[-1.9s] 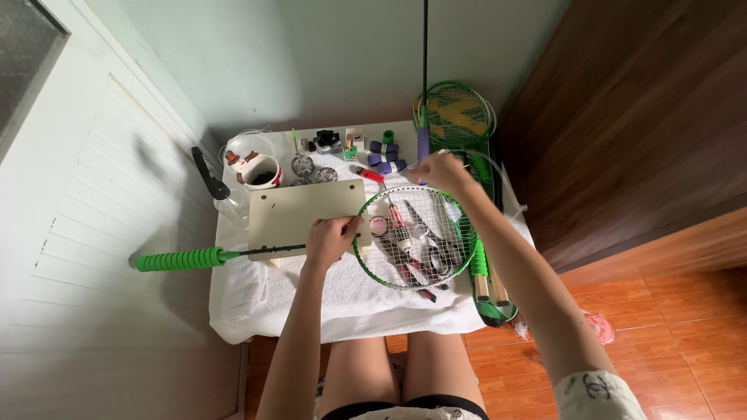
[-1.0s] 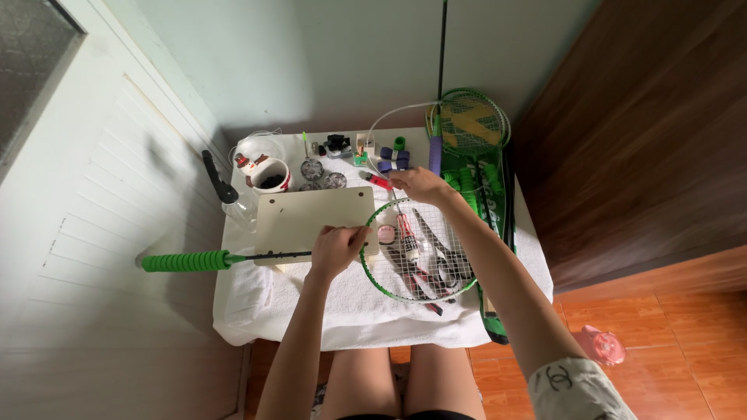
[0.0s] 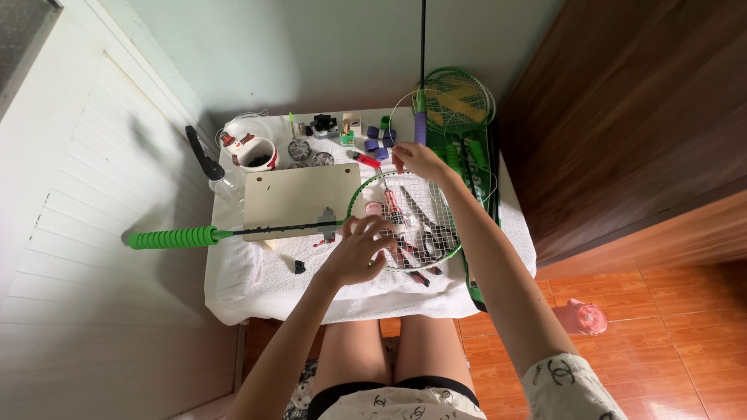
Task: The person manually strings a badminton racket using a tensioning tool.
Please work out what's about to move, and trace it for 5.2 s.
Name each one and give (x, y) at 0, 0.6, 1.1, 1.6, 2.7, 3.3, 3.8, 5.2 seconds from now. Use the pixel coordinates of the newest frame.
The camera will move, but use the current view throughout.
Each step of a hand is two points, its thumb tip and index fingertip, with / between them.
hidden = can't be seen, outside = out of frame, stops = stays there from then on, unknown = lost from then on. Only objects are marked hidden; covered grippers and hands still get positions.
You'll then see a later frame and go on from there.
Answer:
white racket string: (400, 102) (401, 102) (400, 101) (399, 100) (398, 103) (400, 109) (405, 118) (418, 131)
left hand: (380, 254)/(390, 250) (379, 230)/(387, 226) (376, 215)/(383, 211) (375, 207)/(381, 200) (370, 230)/(387, 223) (370, 219)/(372, 207) (388, 231)/(392, 237) (370, 201)/(387, 189)
right hand: (394, 149)/(396, 163) (394, 150)/(396, 164) (394, 151)/(395, 165) (393, 150)/(393, 164) (393, 152)/(394, 164) (412, 168)/(403, 132) (393, 239)/(367, 206) (384, 164)/(383, 171)

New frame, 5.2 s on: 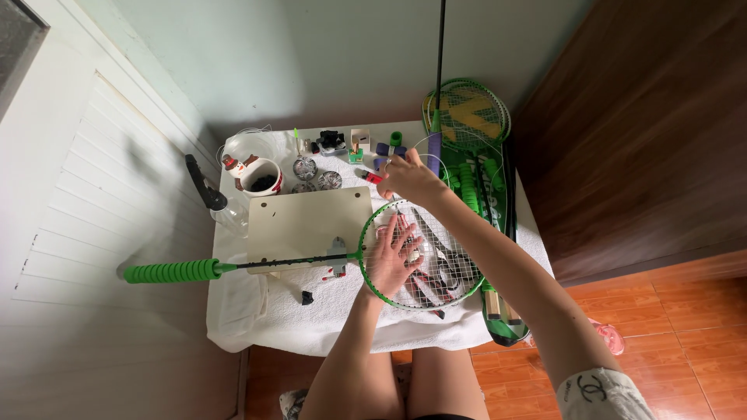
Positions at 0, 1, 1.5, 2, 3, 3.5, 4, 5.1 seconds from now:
left hand: (379, 232)/(395, 215) (369, 225)/(391, 205) stops

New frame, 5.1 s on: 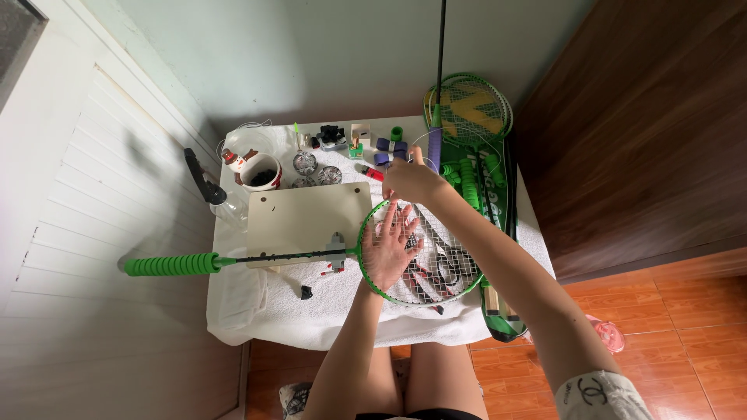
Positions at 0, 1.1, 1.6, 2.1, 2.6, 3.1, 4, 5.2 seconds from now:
white racket string: (427, 157) (421, 137) (418, 140) (418, 161) (417, 165) stops
left hand: (366, 220)/(395, 201) (367, 220)/(394, 205) (366, 222)/(393, 203) (365, 226)/(393, 207) (364, 229)/(396, 210) (350, 239)/(384, 216) (351, 240)/(391, 222) (351, 250)/(385, 229)
right hand: (393, 201)/(390, 200) (389, 190)/(390, 192) (391, 208)/(390, 207) (395, 204)/(384, 201) (386, 211)/(385, 206) (395, 213)/(397, 209) (388, 227)/(386, 224) (390, 230)/(389, 221)

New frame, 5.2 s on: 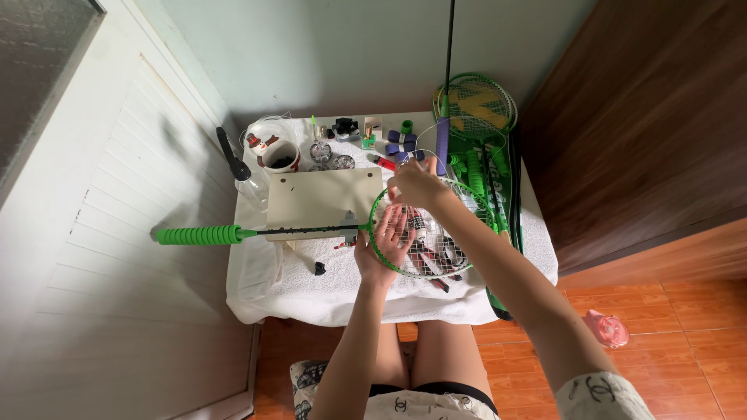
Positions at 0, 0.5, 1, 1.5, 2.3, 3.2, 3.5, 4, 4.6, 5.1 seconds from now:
right hand: (396, 208)/(395, 200) (388, 209)/(387, 208) (403, 243)/(398, 241) (457, 262)/(477, 239) (396, 211)/(395, 206) (403, 212)/(402, 207) (386, 211)/(387, 201) (390, 220)/(391, 219) (389, 215)/(389, 211) (393, 218)/(397, 210)

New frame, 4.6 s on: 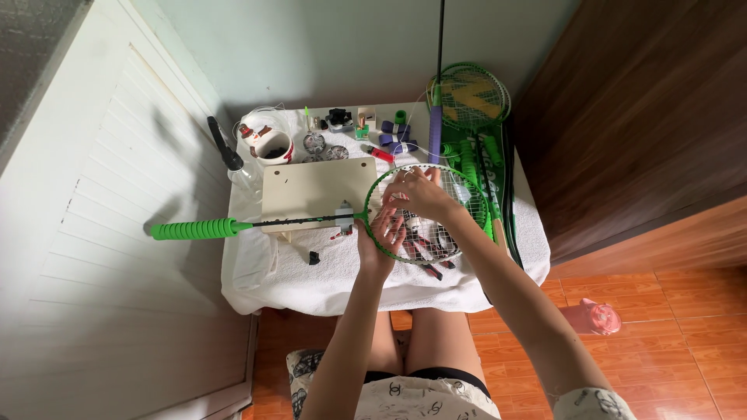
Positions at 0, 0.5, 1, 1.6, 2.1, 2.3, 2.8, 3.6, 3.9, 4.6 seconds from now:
left hand: (356, 218)/(388, 205) (356, 219)/(388, 207) (355, 224)/(387, 212) (364, 227)/(393, 214) (367, 228)/(382, 221) (368, 227)/(385, 219) (369, 226)/(392, 219) (370, 234)/(390, 223) (372, 233)/(384, 225) (370, 234)/(391, 227)
right hand: (388, 207)/(389, 203) (392, 209)/(397, 202) (388, 209)/(397, 199) (392, 219)/(395, 205) (387, 222)/(389, 218) (392, 212)/(389, 219) (393, 219)/(394, 218) (399, 219)/(401, 216) (389, 229)/(391, 223) (397, 228)/(397, 221)

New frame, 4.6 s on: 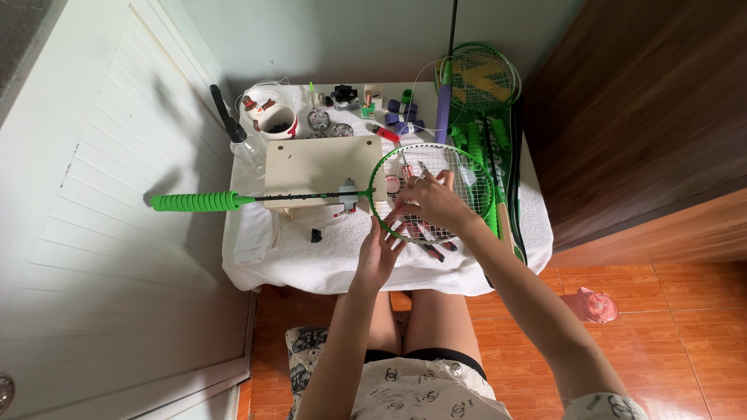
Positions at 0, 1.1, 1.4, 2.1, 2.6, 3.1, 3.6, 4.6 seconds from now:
left hand: (372, 219)/(393, 212) (377, 221)/(394, 222) (377, 221)/(397, 221) (385, 225)/(402, 229) (384, 225)/(399, 231) (381, 223)/(401, 229) (380, 223)/(396, 231) (406, 256)/(415, 273)
right hand: (399, 213)/(400, 207) (403, 224)/(395, 222) (404, 219)/(399, 214) (405, 220)/(411, 217) (409, 229)/(400, 225) (416, 230)/(407, 226) (407, 227)/(401, 229) (418, 247)/(414, 242)

